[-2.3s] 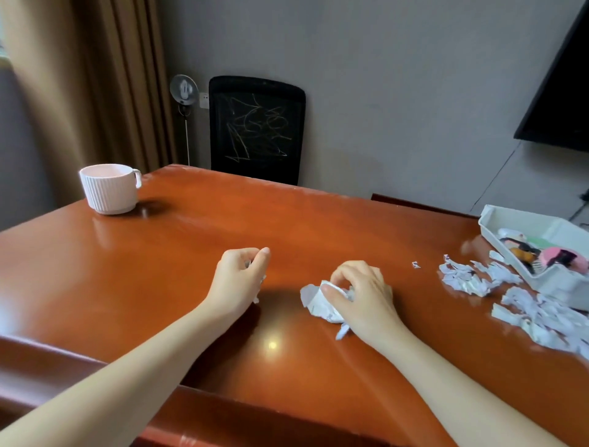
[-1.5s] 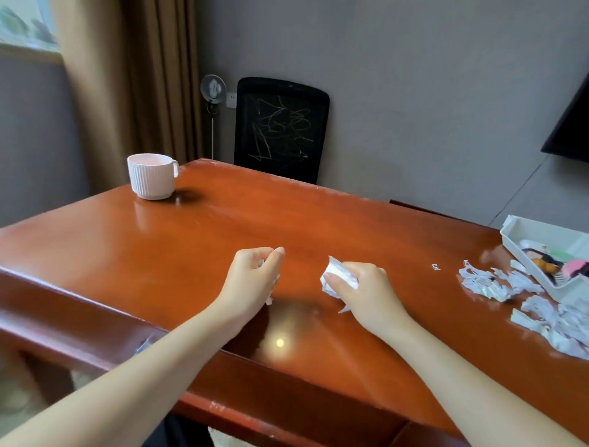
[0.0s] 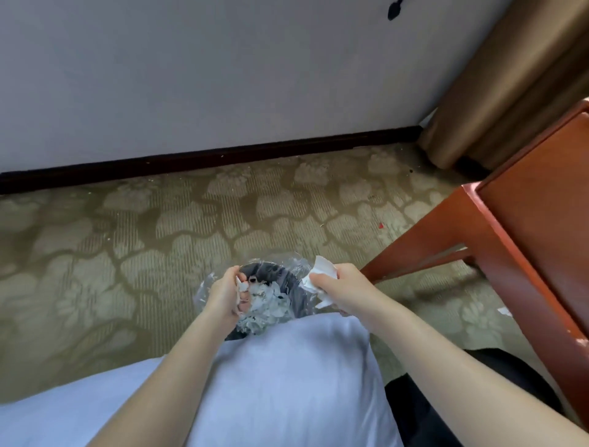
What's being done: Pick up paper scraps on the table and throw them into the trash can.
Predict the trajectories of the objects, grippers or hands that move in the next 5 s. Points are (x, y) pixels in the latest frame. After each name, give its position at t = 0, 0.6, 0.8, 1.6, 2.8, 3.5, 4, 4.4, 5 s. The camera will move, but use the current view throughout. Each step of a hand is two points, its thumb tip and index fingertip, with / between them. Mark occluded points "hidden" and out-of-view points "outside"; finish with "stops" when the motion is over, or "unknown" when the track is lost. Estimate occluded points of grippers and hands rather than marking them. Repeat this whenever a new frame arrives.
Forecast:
left hand: (239, 269)/(243, 280) (240, 281)/(244, 286) (246, 281)/(253, 284) (533, 341)/(497, 319) unknown
right hand: (315, 280)/(326, 288) (272, 284)/(273, 287) (283, 283)/(280, 286) (529, 329)/(514, 327) unknown

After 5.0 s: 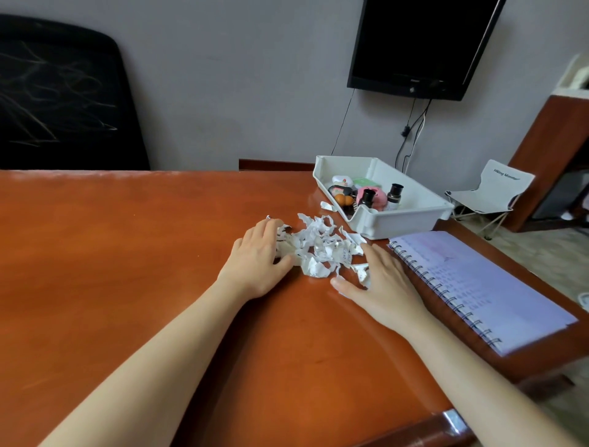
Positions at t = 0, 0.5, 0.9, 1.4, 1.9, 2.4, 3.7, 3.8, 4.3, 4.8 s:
large bunch of torn white paper: (320, 246) (305, 238) (301, 234) (306, 233) (298, 236) (265, 229) hidden hidden hidden hidden
left hand: (294, 252)/(282, 221) (295, 251)/(283, 239) (291, 239)/(288, 221) (304, 248)/(289, 232) (292, 240)/(269, 247) (257, 218)/(225, 242) unknown
right hand: (332, 278)/(360, 238) (320, 254)/(319, 238) (314, 245)/(323, 248) (316, 237)/(324, 250) (324, 228)/(330, 239) (302, 201)/(316, 221) unknown

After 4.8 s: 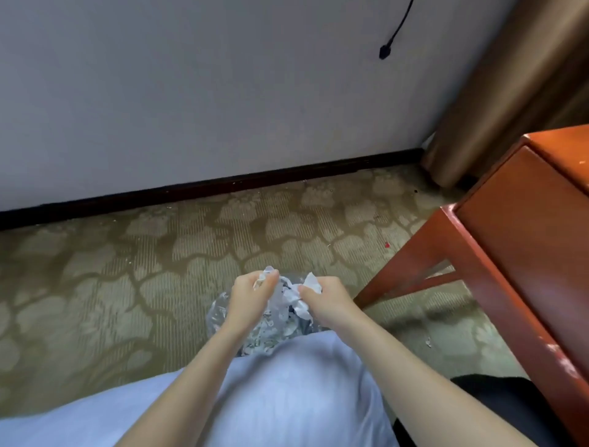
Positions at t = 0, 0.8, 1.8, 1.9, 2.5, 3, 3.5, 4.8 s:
large bunch of torn white paper: (287, 295) (269, 317) hidden hidden hidden hidden hidden hidden
left hand: (277, 270)/(264, 296) (251, 306)/(249, 305) (520, 319)/(485, 308) outside unknown
right hand: (302, 289)/(310, 299) (285, 298)/(286, 306) (573, 312)/(552, 307) outside unknown

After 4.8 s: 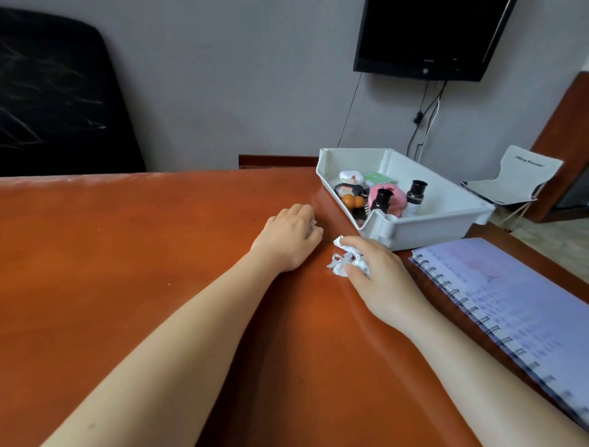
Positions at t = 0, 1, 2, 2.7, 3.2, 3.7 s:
left hand: (321, 225)/(311, 225) (300, 234)/(278, 260) unknown
right hand: (346, 258)/(336, 235) (332, 261)/(343, 267) outside unknown

